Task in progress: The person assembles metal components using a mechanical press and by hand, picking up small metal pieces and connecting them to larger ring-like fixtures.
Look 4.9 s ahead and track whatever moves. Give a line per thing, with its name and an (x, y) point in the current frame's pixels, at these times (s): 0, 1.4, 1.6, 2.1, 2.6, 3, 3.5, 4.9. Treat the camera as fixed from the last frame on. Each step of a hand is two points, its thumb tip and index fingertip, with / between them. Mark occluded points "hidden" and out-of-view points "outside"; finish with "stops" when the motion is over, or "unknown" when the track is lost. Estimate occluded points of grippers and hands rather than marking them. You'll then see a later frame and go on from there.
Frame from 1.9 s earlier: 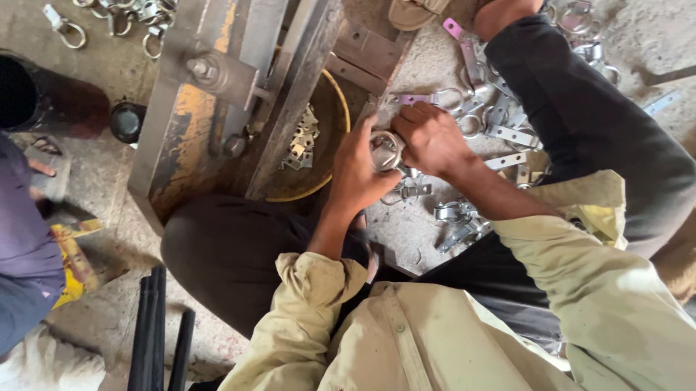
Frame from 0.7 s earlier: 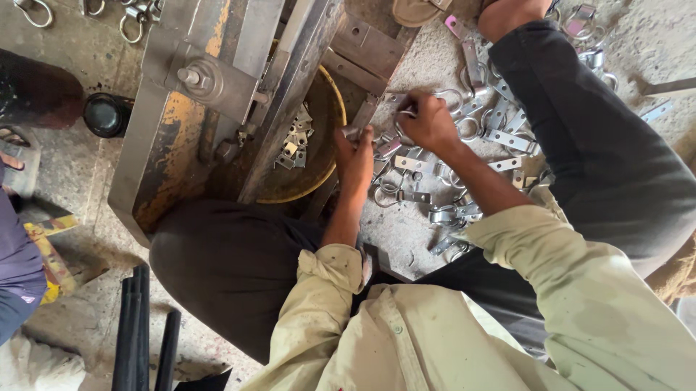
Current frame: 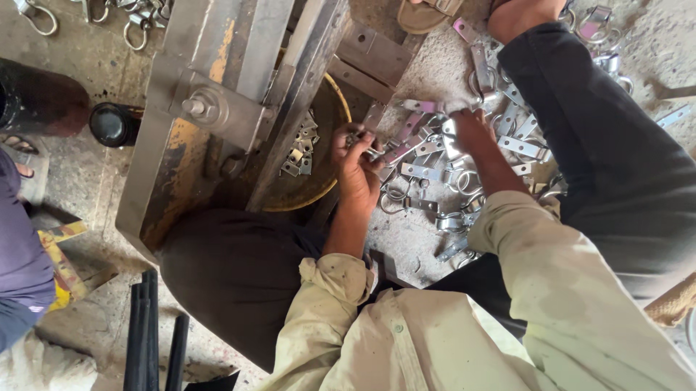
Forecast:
bunch of metal ring brackets: (363, 146) (373, 151) (370, 152) (367, 156) (375, 167) (341, 159) (326, 139) (318, 165)
pink-tinted strap bracket with ring: (428, 108) (398, 131) (395, 133) (394, 130) (363, 126) hidden hidden hidden
left hand: (369, 135)/(358, 128) (372, 139)/(372, 141) (370, 142)/(372, 142) (354, 139)/(365, 138) (363, 143)/(378, 139) (334, 141)/(333, 149) (330, 135)/(334, 140) (322, 152)/(322, 153)
right hand: (458, 144)/(450, 119) (420, 134)/(435, 112) (428, 135)/(437, 102) (431, 122)/(435, 109) (381, 179)/(368, 158) (397, 168)/(388, 146) (391, 192)/(386, 176) (484, 93)/(462, 74)

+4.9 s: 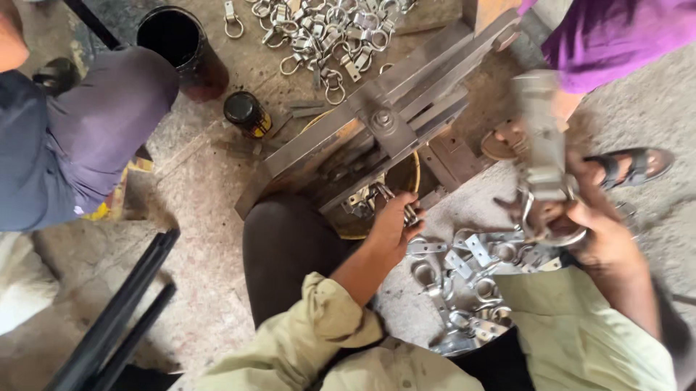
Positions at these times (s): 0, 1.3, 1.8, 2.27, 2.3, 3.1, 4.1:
bunch of metal ring brackets: (400, 206) (395, 208) (387, 210) (386, 206) (386, 206) (386, 198) (383, 203)
steel strap bracket with ring: (544, 157) (418, 163) (409, 169) (413, 169) (413, 169) (413, 169) (438, 145)
left hand: (410, 199)/(408, 199) (412, 205)/(410, 207) (399, 196)/(397, 199) (395, 196)/(392, 198) (397, 197)/(394, 201) (384, 183)/(394, 187) (370, 184)/(385, 190)
right hand: (563, 211)/(550, 193) (410, 183)/(429, 157) (407, 188)/(417, 162) (408, 188)/(419, 160) (408, 187)/(420, 160) (409, 195)/(420, 154) (433, 171)/(448, 149)

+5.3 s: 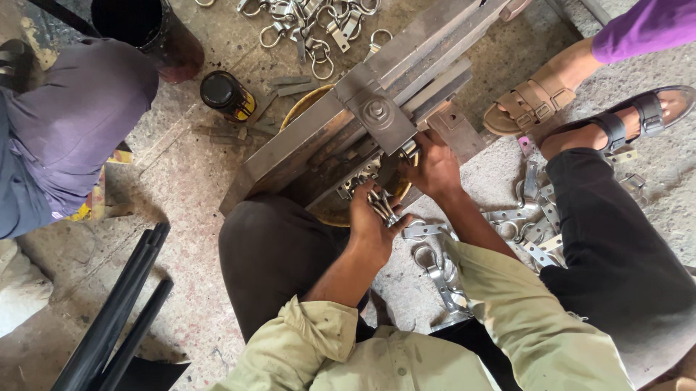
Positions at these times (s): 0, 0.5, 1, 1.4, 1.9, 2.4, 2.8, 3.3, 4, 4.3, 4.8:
bunch of metal ring brackets: (380, 204) (384, 207) (380, 206) (400, 209) (399, 209) (405, 201) (404, 199) (399, 198) (391, 192) stops
steel strap bracket with ring: (410, 150) (412, 146) (459, 177) (471, 189) hidden hidden hidden hidden hidden hidden hidden
steel strap bracket with ring: hidden hidden hidden hidden (388, 179) (451, 126) (421, 137) (407, 155) (411, 154) stops
left hand: (369, 184)/(383, 188) (369, 187)/(384, 191) (372, 188)/(386, 193) (384, 189)/(397, 194) (399, 191)/(406, 191) (416, 208)/(420, 209) (418, 209)/(422, 212) (413, 208)/(418, 212) (402, 202)/(408, 209) (397, 199)/(404, 205) (394, 198)/(398, 204)
right hand: (401, 168)/(412, 135) (404, 164)/(415, 131) (476, 199)/(460, 166) (497, 215)/(465, 175) (424, 162)/(418, 178) (433, 152)/(442, 147) (417, 163)/(434, 140) (395, 175)/(414, 149) (400, 172)/(415, 144) (404, 175)/(415, 135) (408, 177)/(414, 138)

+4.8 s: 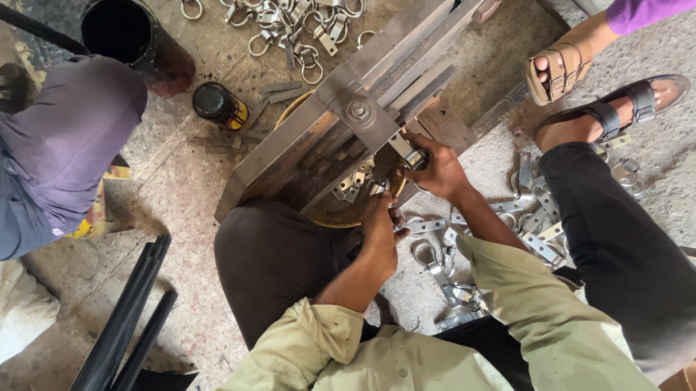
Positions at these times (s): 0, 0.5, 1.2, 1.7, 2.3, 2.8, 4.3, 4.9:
bunch of metal ring brackets: (380, 190) (380, 191) (381, 191) (382, 193) (385, 190) (399, 199) (410, 203) (406, 197)
steel strap bracket with ring: (408, 151) (429, 113) (402, 145) (399, 148) (439, 164) hidden hidden hidden
steel strap bracket with ring: hidden hidden hidden hidden hidden (407, 180) (406, 156) (408, 153)
left hand: (388, 196)/(393, 202) (387, 197)/(393, 202) (391, 199)/(397, 203) (392, 198)/(398, 203) (387, 196)/(398, 202) (415, 191)/(419, 190) (421, 204)/(421, 206) (406, 200)/(414, 202)
right hand: (402, 174)/(406, 134) (427, 140)/(441, 108) (394, 162)/(406, 126) (392, 165)/(403, 133) (450, 188)/(433, 164) (423, 147)/(418, 163) (401, 176)/(406, 134) (404, 172)/(407, 131)

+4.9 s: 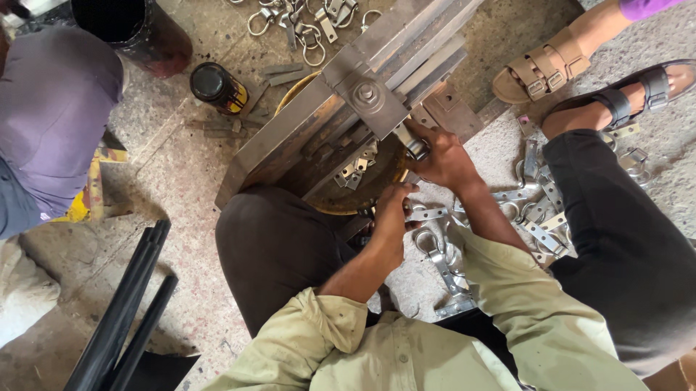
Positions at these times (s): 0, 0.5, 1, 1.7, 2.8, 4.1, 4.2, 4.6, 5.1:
bunch of metal ring brackets: (408, 187) (407, 199) (407, 200) (406, 198) (410, 190) (407, 198) (406, 201) (406, 202) (404, 206)
steel strap bracket with ring: (411, 142) (434, 101) (411, 127) (403, 134) hidden hidden hidden hidden hidden
left hand: (407, 190)/(415, 192) (407, 192)/(416, 194) (408, 191)/(416, 192) (405, 190)/(413, 189) (391, 175)/(412, 176) (403, 185)/(415, 189) stops
right hand: (406, 161)/(410, 120) (427, 128)/(442, 94) (402, 142)/(413, 105) (393, 155)/(408, 120) (440, 135)/(433, 137) (400, 166)/(408, 125) (402, 168)/(410, 125) (404, 168)/(413, 122) (408, 169)/(419, 129)

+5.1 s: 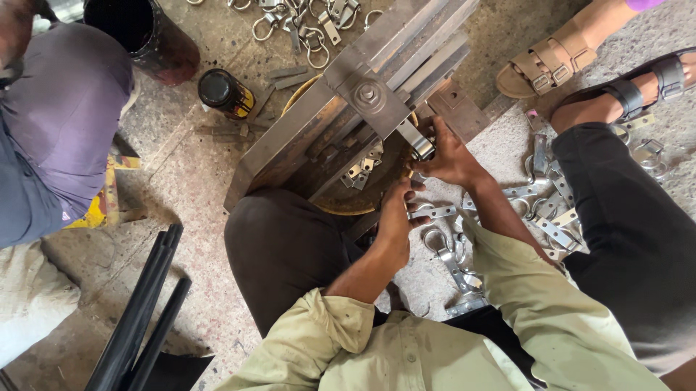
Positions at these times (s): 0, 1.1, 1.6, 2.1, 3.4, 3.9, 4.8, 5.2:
bunch of metal ring brackets: (409, 203) (407, 204) (405, 204) (406, 207) (405, 208) (406, 207) (467, 198) (470, 203)
steel strap bracket with ring: (416, 141) (420, 136) (423, 134) (439, 93) (415, 105) (414, 111) (452, 110) (452, 110)
left hand: (404, 183)/(417, 183) (405, 183)/(415, 185) (403, 183)/(415, 185) (403, 184)/(417, 190) (400, 184)/(416, 190) (402, 184)/(416, 189) (464, 186)/(473, 170) (457, 187)/(483, 167)
right hand: (412, 165)/(422, 125) (416, 163)/(421, 122) (422, 160)/(423, 126) (430, 122)/(447, 95) (406, 133)/(428, 95) (402, 142)/(420, 99) (458, 200)/(472, 179) (471, 204)/(475, 193)

